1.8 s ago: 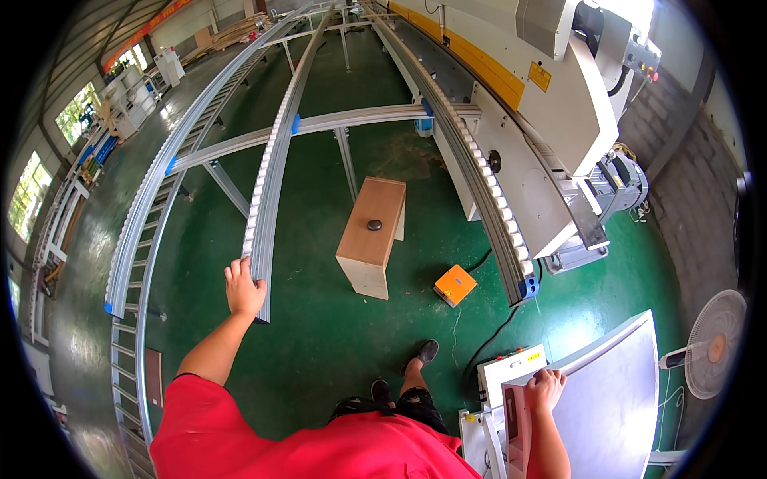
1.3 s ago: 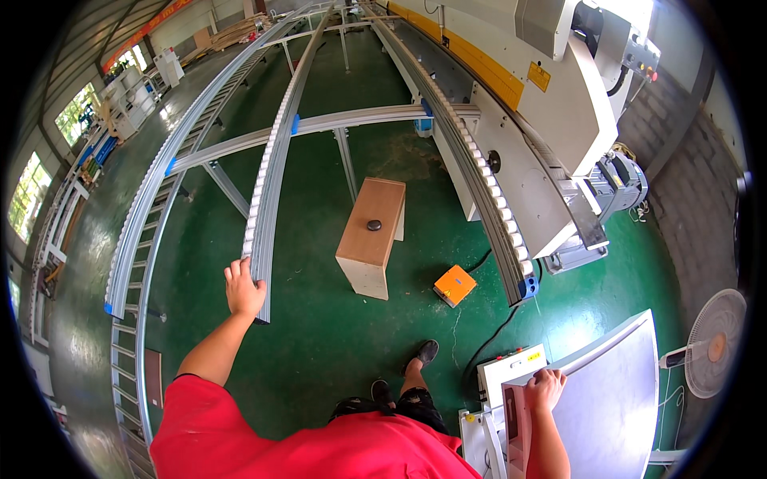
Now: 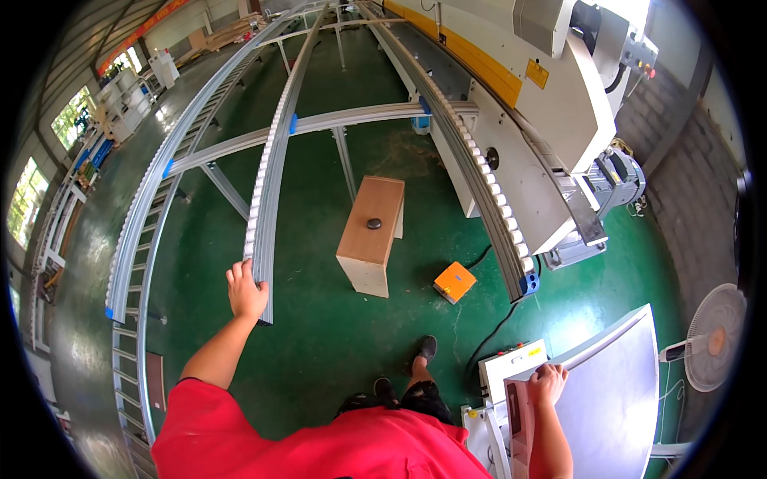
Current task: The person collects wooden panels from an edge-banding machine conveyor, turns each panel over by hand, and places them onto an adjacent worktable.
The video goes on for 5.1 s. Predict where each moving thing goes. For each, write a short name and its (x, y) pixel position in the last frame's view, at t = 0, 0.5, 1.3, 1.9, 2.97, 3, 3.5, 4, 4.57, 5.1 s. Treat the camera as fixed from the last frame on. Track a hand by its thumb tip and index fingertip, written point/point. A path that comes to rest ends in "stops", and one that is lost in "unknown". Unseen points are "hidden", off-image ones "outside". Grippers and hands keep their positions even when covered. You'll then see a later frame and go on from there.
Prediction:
right hand: (538, 373)/(539, 373) (539, 374)/(539, 374) (540, 373)/(539, 373) (554, 344)/(554, 341) (547, 226)/(540, 230) (547, 226)/(539, 230) (545, 225)/(535, 229) (530, 214)/(522, 218) (528, 218)/(519, 222) (524, 200)/(516, 204)

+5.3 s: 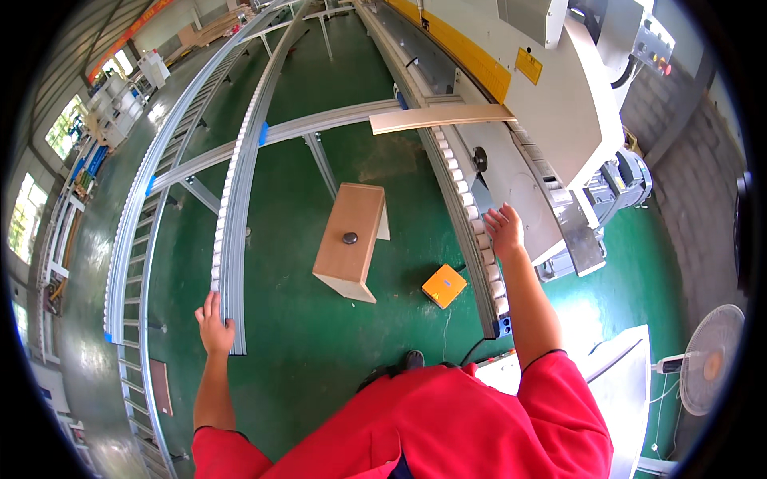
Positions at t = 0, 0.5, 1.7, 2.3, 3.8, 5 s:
narrow wooden panel: (440, 115) (440, 115) (536, 341) (519, 465) outside outside
left hand: (226, 322)/(217, 294) (223, 326)/(216, 297) (288, 303)/(290, 286) (360, 359)/(359, 366) unknown
right hand: (506, 204)/(498, 205) (498, 169)/(493, 183) (527, 317)/(532, 308) (427, 447)/(442, 441) outside (412, 451)/(419, 448)

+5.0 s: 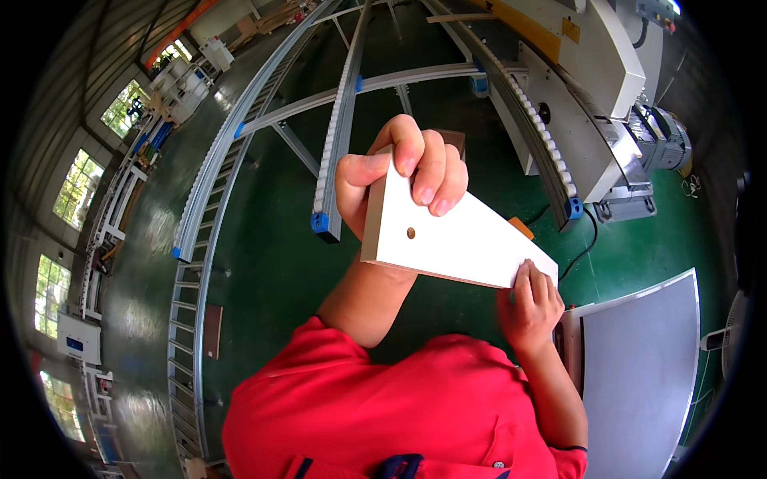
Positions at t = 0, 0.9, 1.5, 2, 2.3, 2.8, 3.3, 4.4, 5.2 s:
narrow wooden panel: (461, 239) (726, 247) (654, 403) (633, 402) (637, 394) (633, 421) stops
narrow wooden panel: (461, 17) (461, 17) (461, 17) (461, 17) (461, 17) (461, 17) (559, 96) (703, 283) (683, 316)
left hand: (378, 157)/(398, 174) (491, 164)/(513, 175) (539, 231)/(547, 245) (516, 219)/(524, 230) (485, 171)/(493, 182) (455, 94)/(457, 112) (478, 141)/(484, 139) (463, 287)/(480, 287) (428, 281)/(443, 280)
right hand: (512, 282)/(522, 264) (725, 286)/(727, 278) (656, 422)/(654, 420) (642, 412)/(637, 419) (643, 416)/(646, 415) (638, 302)/(645, 294) (597, 182)/(596, 184) (690, 280)/(686, 262) (696, 331)/(678, 326)

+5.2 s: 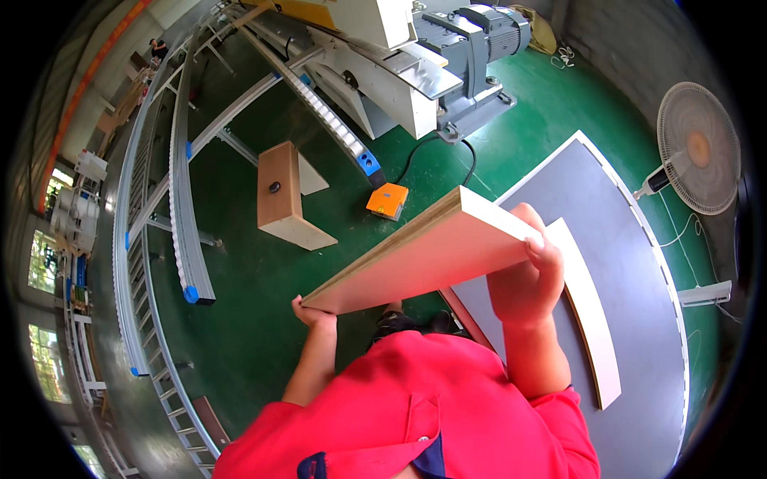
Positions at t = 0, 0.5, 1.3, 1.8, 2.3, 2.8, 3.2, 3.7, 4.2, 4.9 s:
narrow wooden panel: (413, 257) (379, 249) (525, 292) (570, 341) (593, 322) (596, 329) (606, 376) hidden hidden hidden
left hand: (297, 294)/(310, 286) (299, 297)/(311, 290) (307, 222)/(323, 228) (517, 208)/(508, 211) (572, 219)/(552, 211) (576, 245)/(554, 228) (595, 323)/(588, 305) (382, 260)/(384, 261) (349, 345)/(349, 350) (331, 311)/(333, 314)
right hand: (541, 232)/(509, 236) (525, 229)/(523, 206) (611, 310)/(603, 313) (584, 419)/(580, 422) (607, 394)/(606, 409) (613, 401)/(614, 414) (606, 403)/(611, 408) (630, 303)/(641, 308) (475, 163)/(481, 148) (381, 94)/(385, 100)

